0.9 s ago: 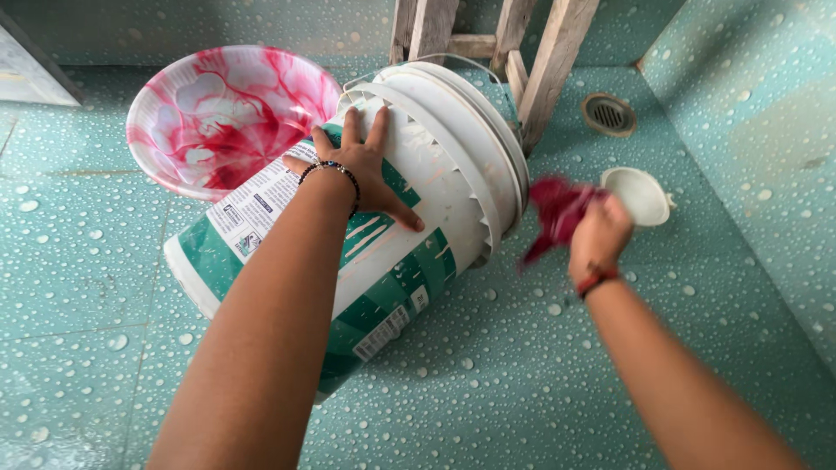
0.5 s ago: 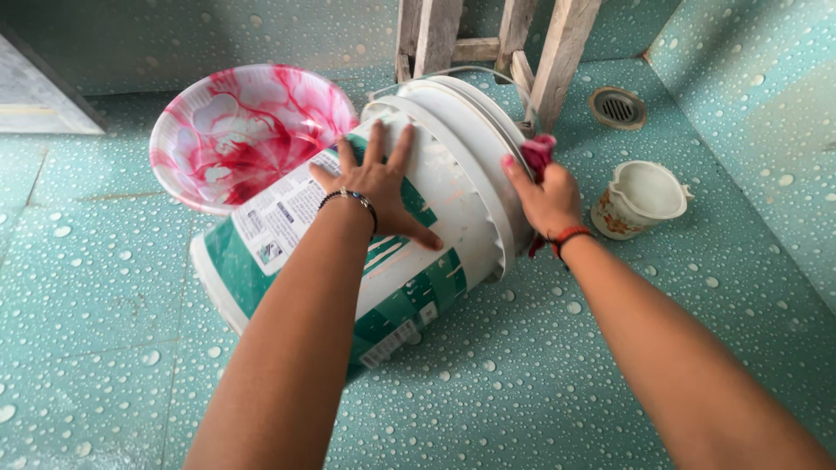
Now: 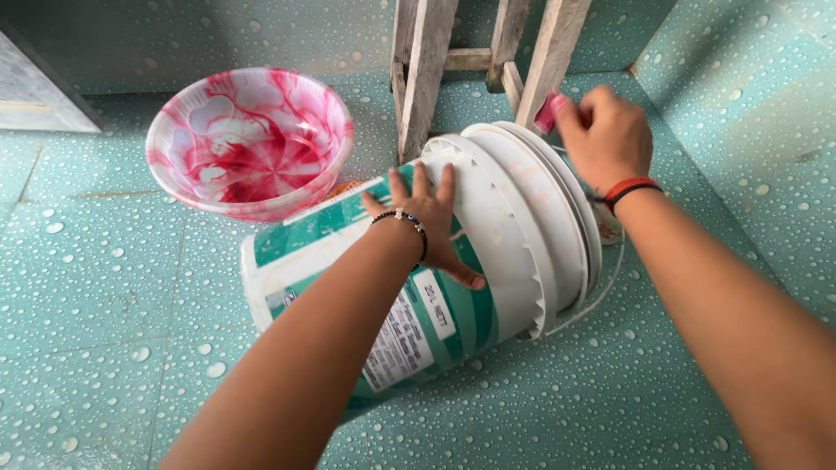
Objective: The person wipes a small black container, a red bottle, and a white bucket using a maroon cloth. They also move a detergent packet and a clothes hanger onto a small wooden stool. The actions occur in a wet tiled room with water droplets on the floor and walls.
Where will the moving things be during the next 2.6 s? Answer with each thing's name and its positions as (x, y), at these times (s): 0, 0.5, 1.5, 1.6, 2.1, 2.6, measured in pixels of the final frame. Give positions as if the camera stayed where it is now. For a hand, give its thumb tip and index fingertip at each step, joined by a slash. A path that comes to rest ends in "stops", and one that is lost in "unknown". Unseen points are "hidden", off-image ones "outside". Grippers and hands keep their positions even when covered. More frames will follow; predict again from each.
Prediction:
white and green bucket: (425, 268) (416, 272) (410, 252) stops
maroon cloth: (550, 112) (509, 133) (451, 146) (440, 137) (482, 173) (503, 193)
left hand: (475, 288)/(446, 166) (468, 279)/(438, 155) (475, 268)/(415, 158) (478, 264)/(414, 155) (467, 251)/(405, 150) (470, 237)/(401, 148)
right hand: (557, 110)/(574, 119) (520, 173)/(501, 152) (443, 184)/(440, 153) (436, 169)/(429, 140) (481, 242)/(468, 194) (476, 276)/(484, 212)

